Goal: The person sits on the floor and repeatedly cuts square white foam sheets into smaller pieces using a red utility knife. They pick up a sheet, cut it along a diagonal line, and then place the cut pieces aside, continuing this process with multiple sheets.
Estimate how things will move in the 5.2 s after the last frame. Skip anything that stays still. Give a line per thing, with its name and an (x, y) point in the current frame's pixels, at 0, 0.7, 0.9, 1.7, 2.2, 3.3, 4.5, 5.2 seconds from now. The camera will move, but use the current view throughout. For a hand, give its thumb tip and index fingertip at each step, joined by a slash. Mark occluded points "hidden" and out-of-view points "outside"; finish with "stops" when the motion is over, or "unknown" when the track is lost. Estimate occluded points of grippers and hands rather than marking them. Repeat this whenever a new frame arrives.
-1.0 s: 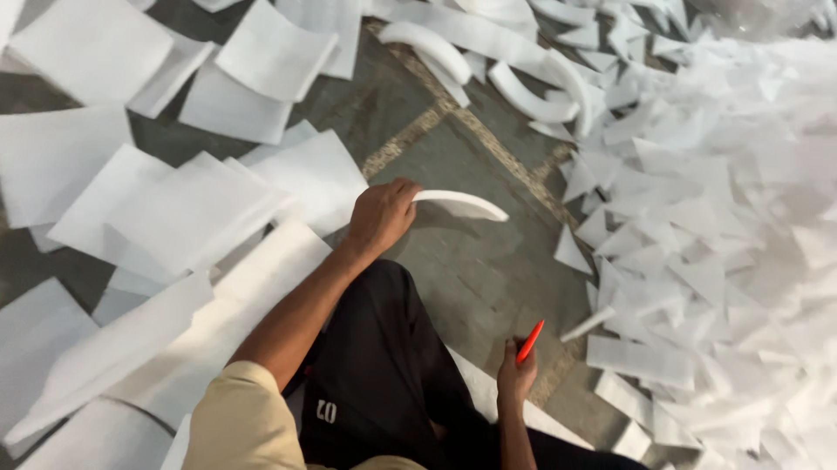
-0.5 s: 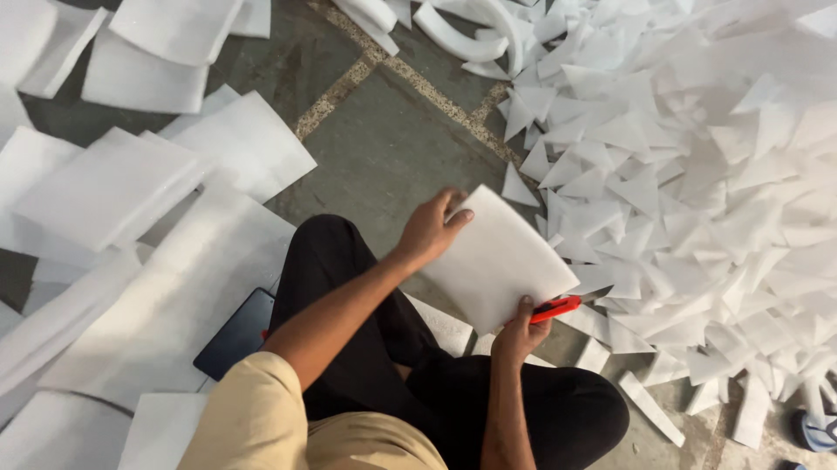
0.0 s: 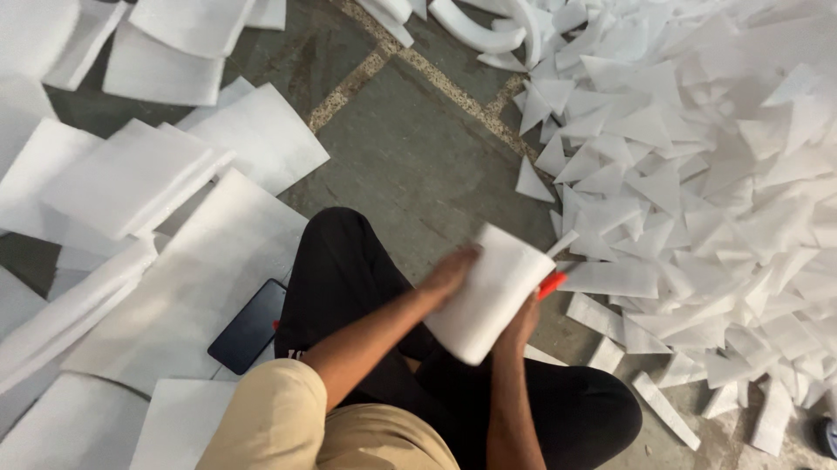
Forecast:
square white foam sheet: (488, 292) (434, 204) (434, 210) (432, 211) (432, 208) (434, 211) (439, 211) (441, 213)
red utility knife: (551, 285) (484, 271) (460, 265) (429, 164) (433, 273) (437, 170) (442, 236) (443, 214)
left hand: (480, 253)/(478, 253) (419, 197)/(436, 176) (404, 236)/(421, 193) (412, 213)/(420, 191) (412, 213)/(420, 183) (417, 239)/(422, 189) (425, 245)/(423, 197) (425, 246)/(424, 199)
right hand: (524, 284)/(520, 281) (474, 290)/(486, 272) (454, 287)/(472, 264) (429, 188)/(434, 164) (437, 304)/(442, 278) (436, 195)/(441, 168) (441, 263)/(450, 237) (446, 237)/(446, 211)

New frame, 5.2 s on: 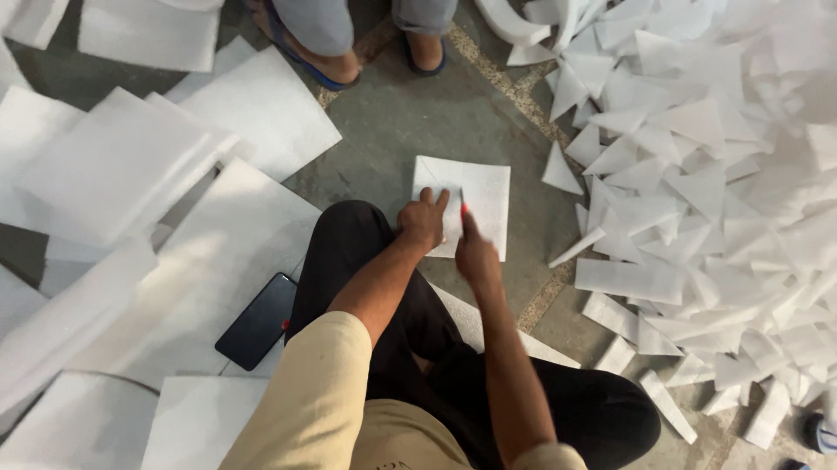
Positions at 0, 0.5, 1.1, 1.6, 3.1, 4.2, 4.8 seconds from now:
square white foam sheet: (460, 208) (463, 206) (471, 219) (471, 228) (478, 221) (477, 223) (486, 230)
red utility knife: (464, 211) (472, 292) (480, 281) (478, 284) (484, 269) (483, 240) (529, 256)
left hand: (441, 242)/(443, 190) (440, 221)/(438, 217) (447, 243)/(462, 210) (446, 238)/(465, 215) (455, 249)/(463, 210) (458, 252)/(471, 203) (458, 250)/(470, 210)
right hand: (465, 236)/(467, 208) (471, 323)/(480, 292) (474, 312)/(489, 282) (468, 311)/(490, 284) (473, 298)/(497, 272) (482, 263)/(487, 238) (516, 274)/(522, 265)

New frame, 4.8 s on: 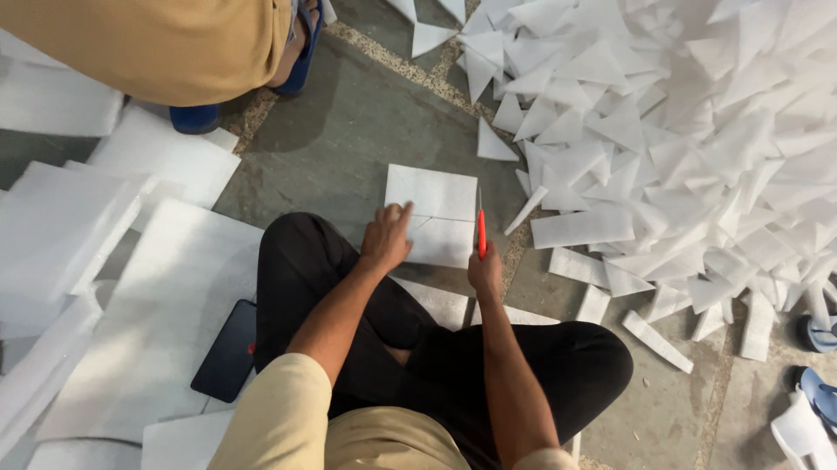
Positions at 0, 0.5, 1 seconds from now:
square white foam sheet: (430, 217) (434, 233) (434, 228)
red utility knife: (481, 231) (481, 227) (464, 231)
left hand: (410, 243)/(410, 202) (419, 217)/(398, 187) (426, 216)/(422, 205)
right hand: (473, 251)/(477, 242) (461, 237)/(461, 233) (446, 239)/(445, 237)

